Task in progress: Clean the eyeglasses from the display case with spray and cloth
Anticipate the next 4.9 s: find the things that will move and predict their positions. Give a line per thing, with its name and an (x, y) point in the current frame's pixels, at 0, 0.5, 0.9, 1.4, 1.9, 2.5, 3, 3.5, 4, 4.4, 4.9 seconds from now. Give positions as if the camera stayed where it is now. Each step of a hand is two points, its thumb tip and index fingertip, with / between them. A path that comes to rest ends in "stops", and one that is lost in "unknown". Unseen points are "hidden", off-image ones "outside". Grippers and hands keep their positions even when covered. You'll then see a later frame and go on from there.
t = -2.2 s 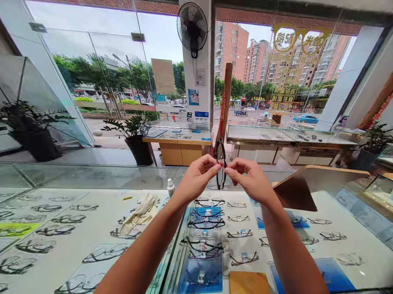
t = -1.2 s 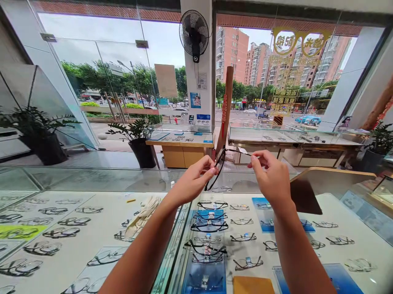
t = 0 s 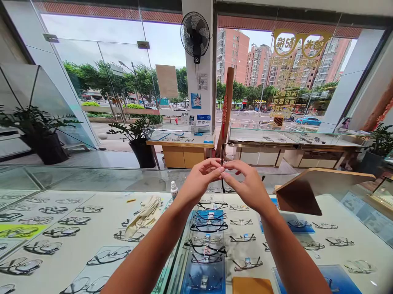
black-framed eyeglasses: (222, 166) (224, 168) (234, 176) (232, 187) (220, 199) (220, 200) (224, 196) (227, 195) (227, 194) stops
small spray bottle: (174, 190) (174, 190) (177, 192) (180, 194) (193, 200) (197, 207) (206, 216) (187, 202) (176, 192) (173, 195) (172, 195)
beige cleaning cloth: (144, 216) (144, 216) (144, 216) (144, 216) (144, 216) (144, 216) (144, 216) (144, 216) (144, 216) (144, 216) (153, 215)
left hand: (226, 168)/(220, 171) (224, 170)/(226, 174) (184, 181)/(171, 172) (183, 178)/(186, 190) (203, 190)/(201, 202) (207, 194)/(203, 204) (217, 207)/(217, 210) (191, 181)/(194, 194) (184, 187)/(181, 186) (181, 194)/(173, 181) (163, 202)/(156, 196)
right hand: (222, 174)/(219, 170) (223, 175)/(222, 174) (231, 181)/(229, 181) (229, 190)/(228, 192) (217, 202)/(215, 208) (217, 201)/(215, 207) (222, 197)/(218, 200) (224, 194)/(221, 198) (226, 193)/(223, 196) stops

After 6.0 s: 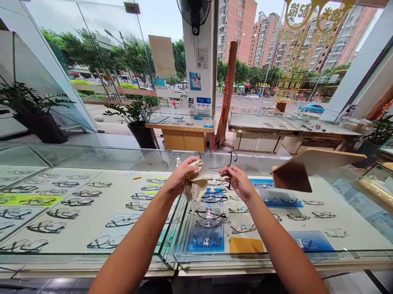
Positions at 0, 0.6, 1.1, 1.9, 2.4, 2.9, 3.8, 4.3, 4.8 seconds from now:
black-framed eyeglasses: (230, 169) (230, 170) (225, 174) (220, 175) (216, 177) stops
beige cleaning cloth: (196, 181) (193, 175) (197, 175) (207, 173) (209, 177) (213, 175) stops
left hand: (201, 167)/(199, 162) (198, 165)/(197, 160) (197, 159)/(196, 163) (204, 162)/(200, 167) (212, 168)/(209, 174) (213, 171)/(213, 176) (209, 165)/(210, 176) (212, 169)/(210, 175) (214, 171)/(212, 174)
right hand: (228, 168)/(226, 172) (227, 169)/(225, 173) (223, 175)/(221, 179) (219, 176)/(218, 181) (215, 179)/(211, 186) (214, 181)/(212, 187) (211, 185)/(207, 188) stops

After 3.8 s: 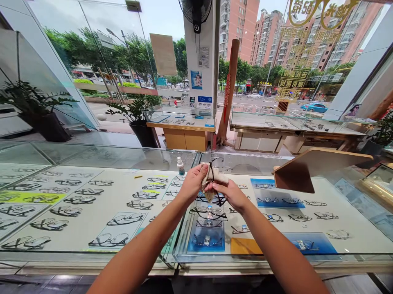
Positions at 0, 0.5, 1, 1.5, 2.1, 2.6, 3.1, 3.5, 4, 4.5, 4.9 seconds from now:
black-framed eyeglasses: (214, 180) (214, 179) (215, 179) (216, 178) (216, 178) (217, 177) (215, 181) (216, 182) (216, 179) (234, 168) (231, 169)
beige cleaning cloth: (212, 178) (213, 177) (213, 175) (213, 173) (212, 173) (213, 172) (215, 177) (216, 177) (216, 175) (214, 177) (222, 190)
left hand: (209, 165)/(211, 176) (213, 168)/(211, 175) (215, 171)/(213, 174) (216, 175)/(214, 172) (217, 175)/(214, 174) (214, 174)/(216, 171) (213, 169)/(210, 177) (215, 171)/(210, 177) (216, 173)/(213, 175) (210, 164)/(219, 168) (223, 178)/(228, 185)
right hand: (211, 185)/(208, 188) (212, 183)/(208, 189) (212, 183)/(209, 188) (214, 181)/(211, 187) (215, 180)/(212, 187) (217, 179)/(213, 184) (212, 183)/(209, 188) (211, 184)/(209, 190) (214, 181)/(212, 188) (233, 166)/(226, 170) (229, 169)/(224, 173)

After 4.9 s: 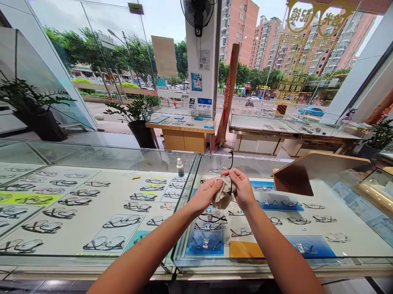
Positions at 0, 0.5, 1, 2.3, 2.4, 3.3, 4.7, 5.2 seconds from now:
black-framed eyeglasses: (232, 171) (225, 175) (226, 174) (222, 176) (222, 176) (225, 174) (235, 171) (234, 171)
beige cleaning cloth: (223, 192) (219, 195) (218, 192) (215, 191) (214, 192) (217, 190) (174, 174) (152, 193)
left hand: (224, 180)/(229, 187) (222, 177)/(226, 177) (223, 178)/(227, 177) (220, 175)/(224, 175) (218, 174)/(224, 175) (223, 182)/(225, 174) (168, 146)/(171, 154) (164, 168)/(158, 171)
right hand: (230, 171)/(225, 175) (224, 173)/(218, 176) (225, 173)/(219, 174) (222, 176)/(219, 175) (222, 176)/(219, 175) (224, 173)/(220, 174) (234, 168)/(232, 170) (233, 170)/(231, 174)

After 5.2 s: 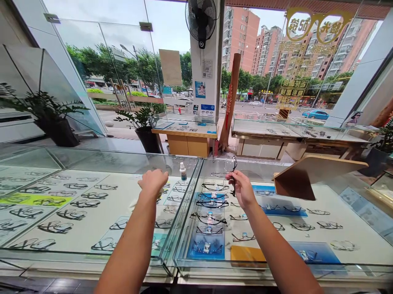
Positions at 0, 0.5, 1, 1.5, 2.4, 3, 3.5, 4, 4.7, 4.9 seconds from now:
black-framed eyeglasses: (233, 175) (225, 171) (219, 179) (217, 146) (223, 137) stops
left hand: (168, 172)/(163, 175) (212, 177)/(205, 157) (221, 186)/(215, 170) (213, 148)/(199, 136) (218, 142)/(202, 128) (220, 144)/(206, 133) stops
right hand: (232, 174)/(230, 177) (229, 176)/(228, 182) (226, 181)/(226, 188) (227, 158)/(238, 143) (235, 145)/(247, 132) stops

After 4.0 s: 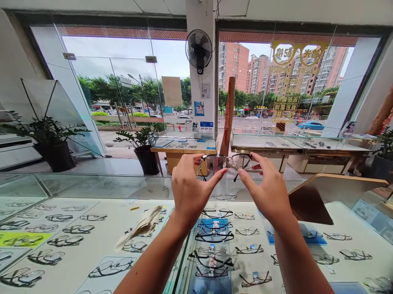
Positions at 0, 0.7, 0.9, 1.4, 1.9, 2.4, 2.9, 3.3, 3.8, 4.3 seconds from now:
left hand: (226, 169)/(204, 158) (224, 168)/(205, 155) (224, 167)/(204, 156) (222, 164)/(202, 150) (222, 164)/(201, 150) (222, 165)/(201, 149) (221, 162)/(206, 151) (218, 164)/(199, 149) (219, 164)/(204, 150) (221, 165)/(210, 153)
right hand: (240, 169)/(249, 155) (241, 168)/(251, 154) (240, 168)/(249, 154) (240, 166)/(250, 149) (233, 165)/(240, 150) (232, 166)/(237, 153) (235, 164)/(246, 150) (246, 158)/(245, 148) (247, 157)/(246, 155) (246, 158)/(247, 161)

